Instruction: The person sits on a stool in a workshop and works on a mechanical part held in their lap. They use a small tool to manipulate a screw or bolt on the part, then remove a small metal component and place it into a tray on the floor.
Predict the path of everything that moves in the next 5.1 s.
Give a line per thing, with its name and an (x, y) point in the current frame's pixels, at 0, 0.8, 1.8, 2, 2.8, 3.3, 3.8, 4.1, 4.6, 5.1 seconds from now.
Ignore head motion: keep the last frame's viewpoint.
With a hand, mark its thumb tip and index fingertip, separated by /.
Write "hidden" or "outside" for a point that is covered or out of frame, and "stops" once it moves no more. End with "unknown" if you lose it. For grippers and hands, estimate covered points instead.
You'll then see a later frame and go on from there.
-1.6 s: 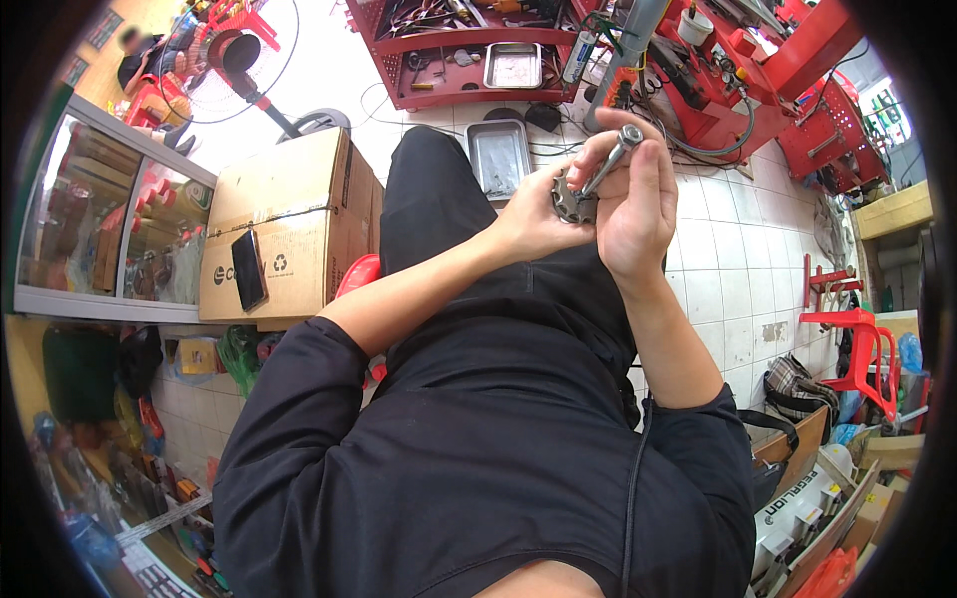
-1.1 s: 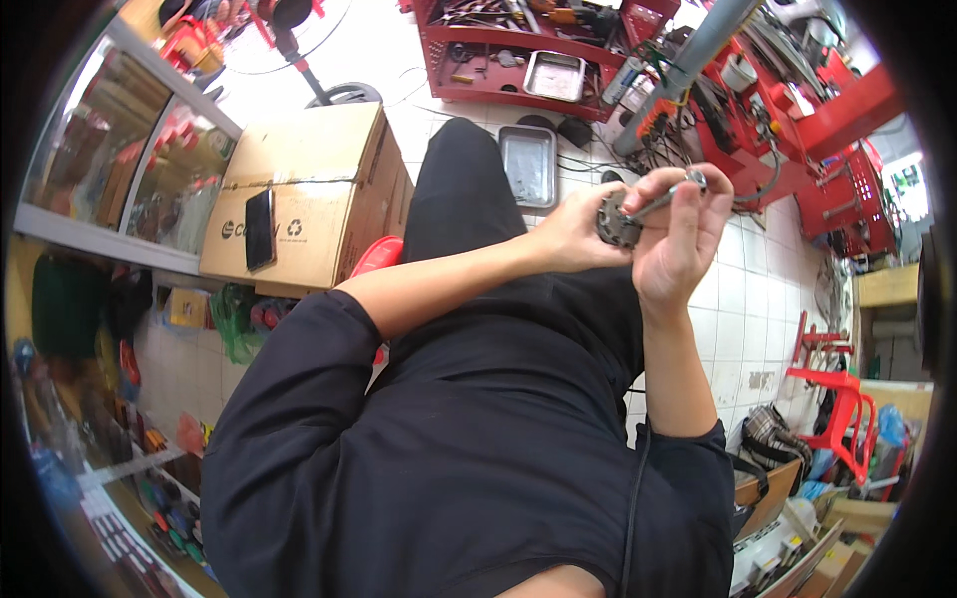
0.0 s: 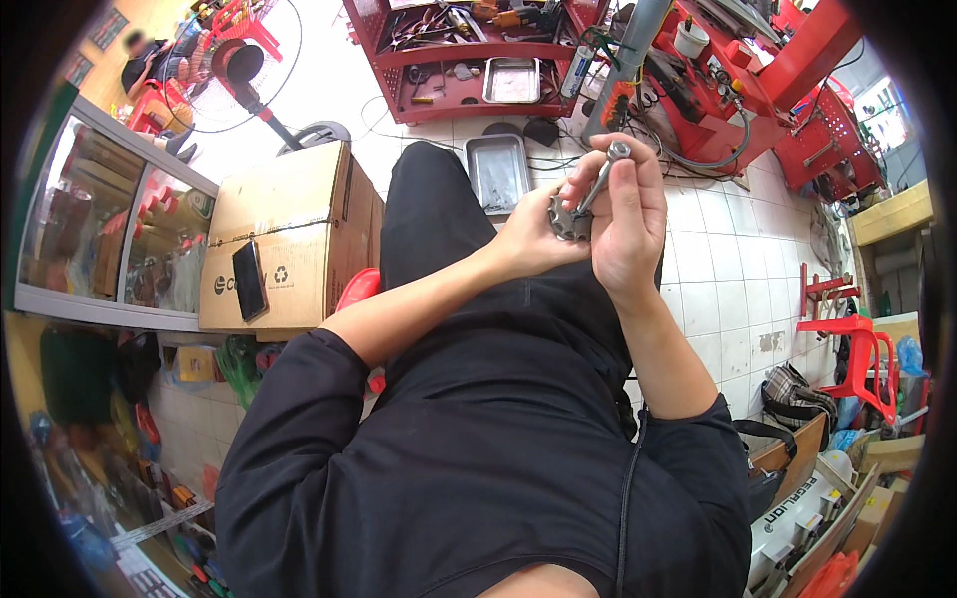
dark metal part with toothed round end: (568, 217) (582, 215) (586, 222) (600, 221) (611, 223) (601, 229) (601, 227) (615, 223) (624, 218) (610, 223)
silver L-shaped socket wrench: (598, 181) (607, 168) (605, 204) (619, 209) (636, 211) (624, 218) (621, 218) (637, 213) (645, 209) (628, 215)
left hand: (597, 248)/(591, 198) (596, 250)/(593, 215) (577, 246)/(581, 185) (532, 138)/(525, 129) (600, 282)/(601, 198) (601, 273)/(603, 203) (516, 118)/(507, 103) (567, 189)/(576, 182) (598, 251)/(600, 203) (559, 169)/(556, 136)
right hand: (612, 166)/(608, 141) (634, 136)/(620, 121) (626, 152)/(611, 202) (650, 144)/(631, 191) (704, 138)/(679, 188) (687, 138)/(667, 193) (680, 138)/(663, 190) (703, 135)/(683, 186) (718, 136)/(695, 184) (689, 140)/(665, 184)

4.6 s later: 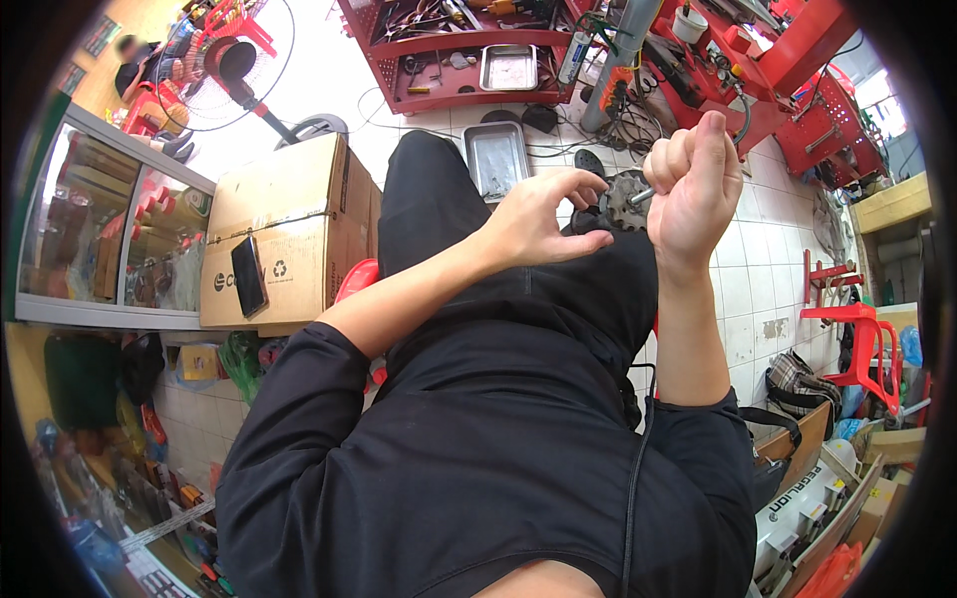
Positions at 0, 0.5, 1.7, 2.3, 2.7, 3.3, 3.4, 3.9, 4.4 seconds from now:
dark metal part with toothed round end: (625, 202) (610, 207) (557, 100) (560, 122) stops
silver L-shaped socket wrench: (646, 193) (628, 198) (568, 61) (573, 87) (576, 88) (572, 78) stops
left hand: (599, 236)/(599, 188) (557, 153)/(553, 120) (573, 114)/(560, 99) (569, 128)/(558, 118) (580, 129)/(565, 116) (577, 124)/(562, 109) stops
right hand: (719, 117)/(697, 167) (690, 121)/(666, 167) (576, 29)/(584, 39) (585, 62)/(585, 68) (587, 62)/(584, 70) (582, 57)/(579, 63) stops

